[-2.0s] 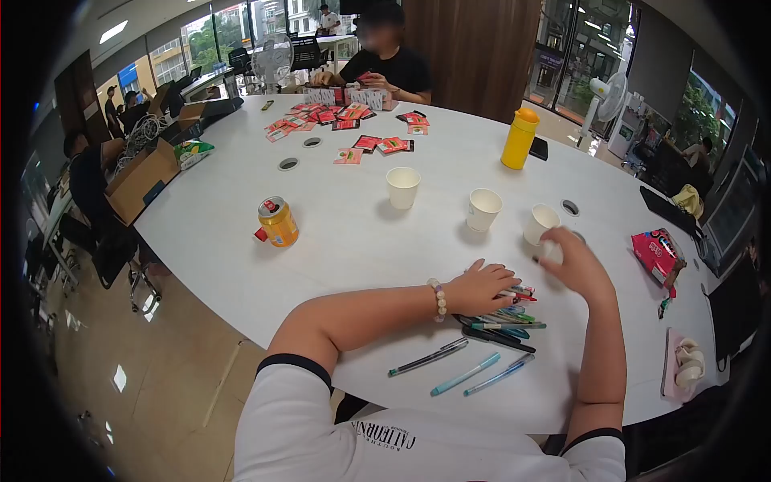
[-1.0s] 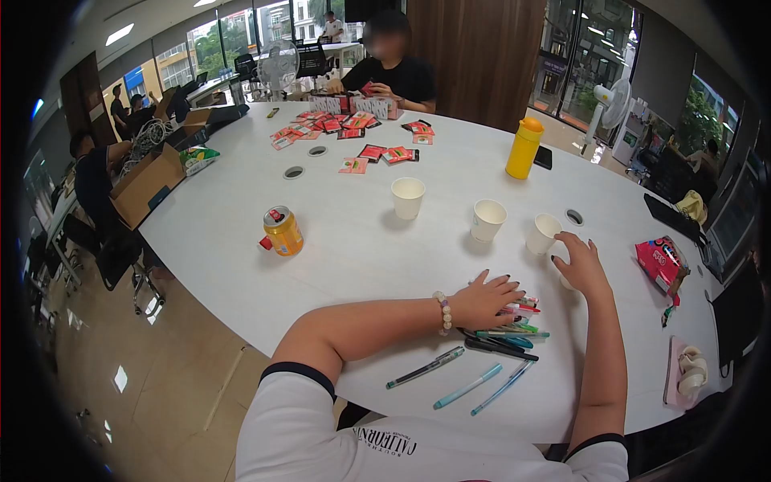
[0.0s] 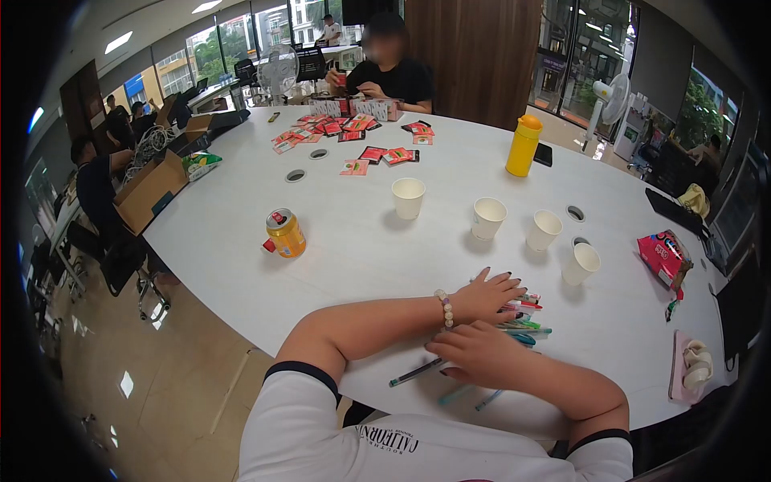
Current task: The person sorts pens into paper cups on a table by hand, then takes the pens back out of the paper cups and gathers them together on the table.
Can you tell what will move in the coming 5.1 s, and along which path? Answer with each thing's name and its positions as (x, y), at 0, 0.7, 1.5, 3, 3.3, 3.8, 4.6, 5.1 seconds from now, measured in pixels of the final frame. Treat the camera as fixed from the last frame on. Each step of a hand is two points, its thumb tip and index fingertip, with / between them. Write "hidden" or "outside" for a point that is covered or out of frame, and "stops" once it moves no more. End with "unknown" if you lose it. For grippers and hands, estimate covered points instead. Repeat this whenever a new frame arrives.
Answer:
bunch of assorted pens: (520, 321) (518, 314) (494, 324) (489, 320) (489, 319) (489, 324) (477, 315) (488, 312)
clear pen with green cap: (418, 370) (457, 349) hidden hidden hidden hidden hidden hidden
light blue pen: (458, 393) (458, 393) (470, 371) hidden hidden hidden hidden hidden
clear blue pen: (492, 399) (492, 399) (491, 376) hidden hidden hidden hidden hidden
left hand: (511, 317)/(521, 290) (514, 308)/(525, 283) (448, 399)/(458, 329) (470, 347)/(494, 277) (474, 346)/(492, 273) (475, 343)/(494, 272) (476, 332)/(493, 269) (479, 321)/(489, 260)
right hand: (449, 371)/(435, 353) (481, 362)/(471, 343) (487, 389)/(490, 321) (496, 364)/(495, 297) (498, 365)/(493, 301) (498, 363)/(496, 301) (503, 336)/(498, 289) (514, 313)/(507, 290)

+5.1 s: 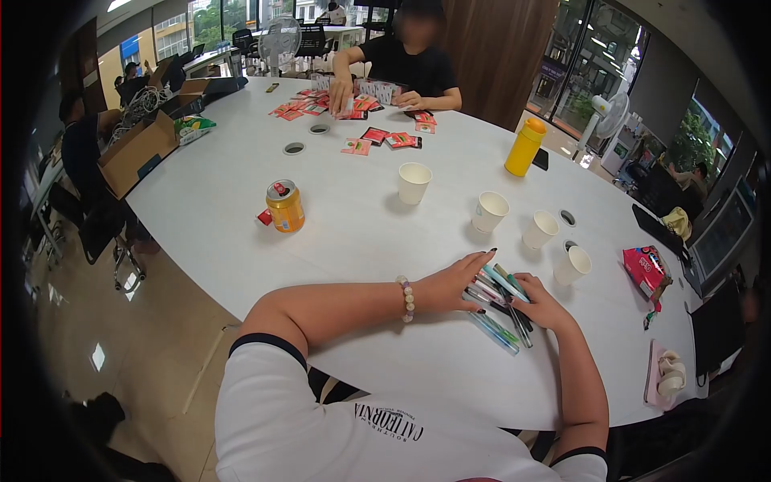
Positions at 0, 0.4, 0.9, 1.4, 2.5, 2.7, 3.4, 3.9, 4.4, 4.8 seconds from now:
bunch of assorted pens: (496, 301) (499, 305) (485, 304) (490, 303) (490, 310) (495, 309) (499, 317) (491, 320) (497, 303) (501, 308)
left hand: (479, 311)/(493, 252) (467, 340)/(503, 276) (472, 323)/(495, 264) (474, 312)/(495, 261) (477, 298)/(484, 263) (482, 291)/(479, 257) (499, 315)/(496, 268) (478, 333)/(504, 290) (477, 318)/(501, 282) (459, 364)/(509, 313)
right hand: (510, 305)/(504, 283) (508, 314)/(517, 272) (494, 329)/(496, 283) (506, 309)/(502, 276) (511, 310)/(522, 268) (542, 330)/(557, 298) (520, 298)/(525, 271) (494, 348)/(501, 298) (507, 323)/(511, 292) (501, 330)/(520, 293)

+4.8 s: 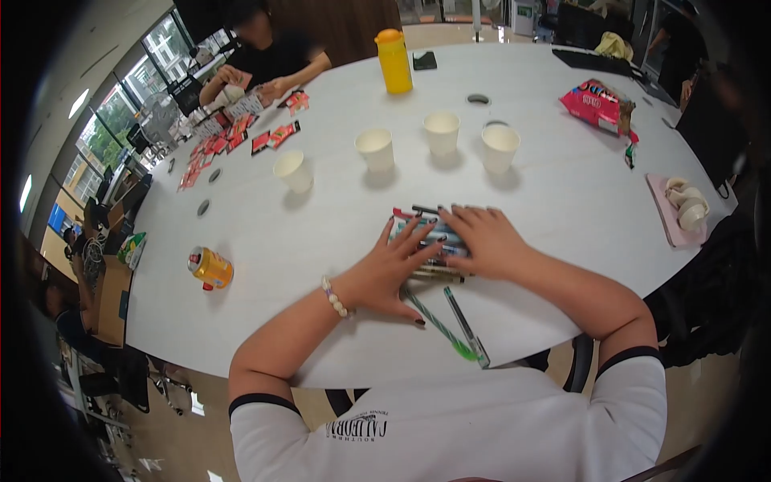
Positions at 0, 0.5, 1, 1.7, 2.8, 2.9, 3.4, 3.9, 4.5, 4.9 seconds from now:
bunch of assorted pens: (431, 241) (429, 263) (434, 230) (434, 235) (424, 239) (424, 238) (437, 239) (433, 238) (439, 243) (440, 252)
left hand: (420, 321)/(439, 243) (427, 290)/(417, 215) (417, 258)/(415, 214) (422, 282)/(420, 219) (423, 278)/(412, 208) (423, 276)/(414, 209) (413, 261)/(411, 206) (402, 237)/(396, 196) (399, 222)/(401, 198) (386, 208)/(387, 187)
right hand: (448, 262)/(448, 212) (452, 298)/(434, 239) (465, 236)/(449, 197) (500, 224)/(481, 203) (447, 281)/(428, 218) (449, 265)/(429, 216) (455, 232)/(441, 210) (465, 238)/(455, 199) (474, 206)/(467, 185) (481, 176)/(472, 165)

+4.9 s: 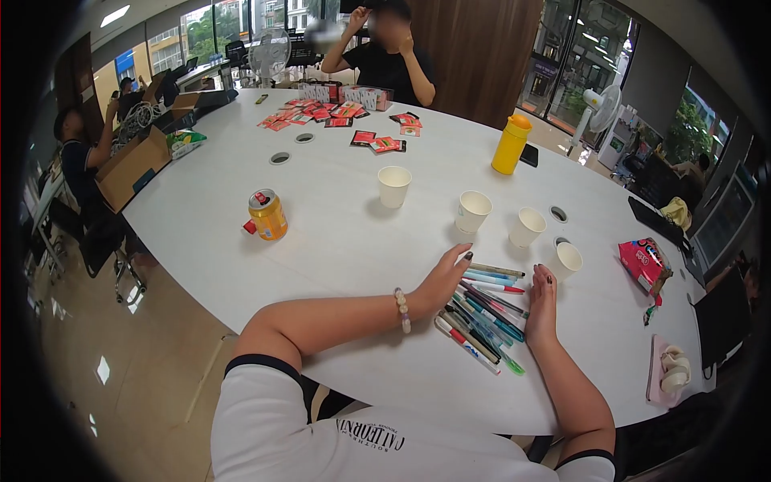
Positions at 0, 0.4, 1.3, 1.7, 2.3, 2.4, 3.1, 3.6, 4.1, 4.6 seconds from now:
beige markers with black caps: (496, 270) (503, 273) (498, 280) (492, 282) stops
left hand: (466, 265)/(470, 248) (481, 283)/(487, 265) (482, 283)/(487, 267) (477, 276)/(484, 264) (472, 276)/(480, 270) (475, 283)/(482, 273) (473, 299)/(484, 277) (471, 292)/(476, 274) (468, 287)/(478, 274) (463, 355)/(503, 306)
right hand: (546, 278)/(540, 266) (544, 273)/(534, 262) (523, 292)/(524, 273) (521, 285)/(520, 269) (528, 283)/(527, 269) (526, 293)/(525, 275) (486, 361)/(483, 321) (519, 313)/(519, 291) (553, 300)/(536, 285) (520, 294)/(521, 272)

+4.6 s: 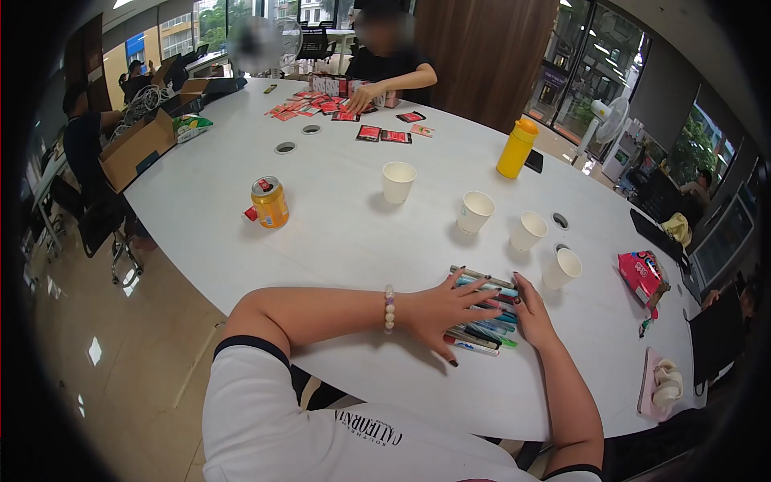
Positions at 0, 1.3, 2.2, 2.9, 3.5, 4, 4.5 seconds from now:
beige markers with black caps: (482, 276) (515, 281) (531, 349) (540, 220) (479, 200) (477, 201) (472, 206)
left hand: (458, 355)/(500, 307) (473, 280)/(479, 276) (466, 350)/(469, 342) (518, 238)/(521, 236) (483, 214)/(490, 214) stops
right hand: (518, 297)/(520, 275) (533, 291)/(528, 274) stops

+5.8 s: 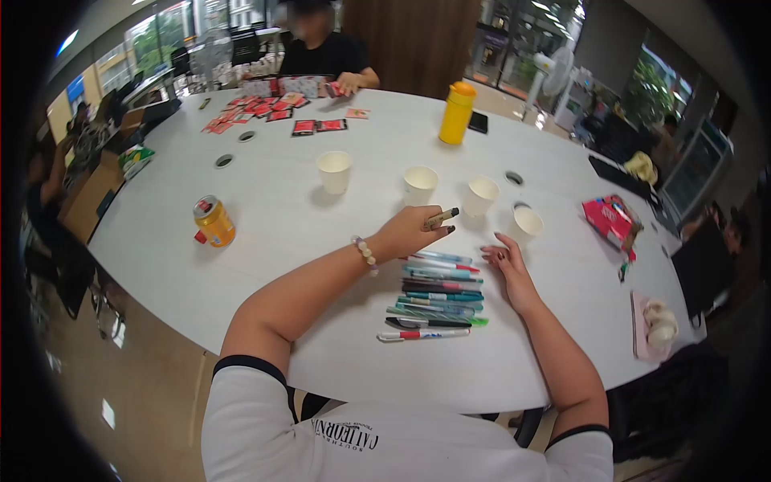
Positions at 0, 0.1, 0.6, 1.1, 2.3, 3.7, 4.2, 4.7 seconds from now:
beige markers with black caps: (440, 218) (453, 239) (458, 268) (455, 275) (412, 175) (442, 208) (403, 192) (397, 181)
clear pen with green cap: hidden hidden hidden (458, 287) (403, 171) (439, 284) stops
left hand: (446, 229)/(435, 230) (453, 254)/(442, 247) (445, 282)/(446, 268) (433, 285)/(433, 276) (419, 187)/(420, 157) (449, 214)/(455, 210) (416, 187)/(418, 189) (401, 169)/(401, 191)

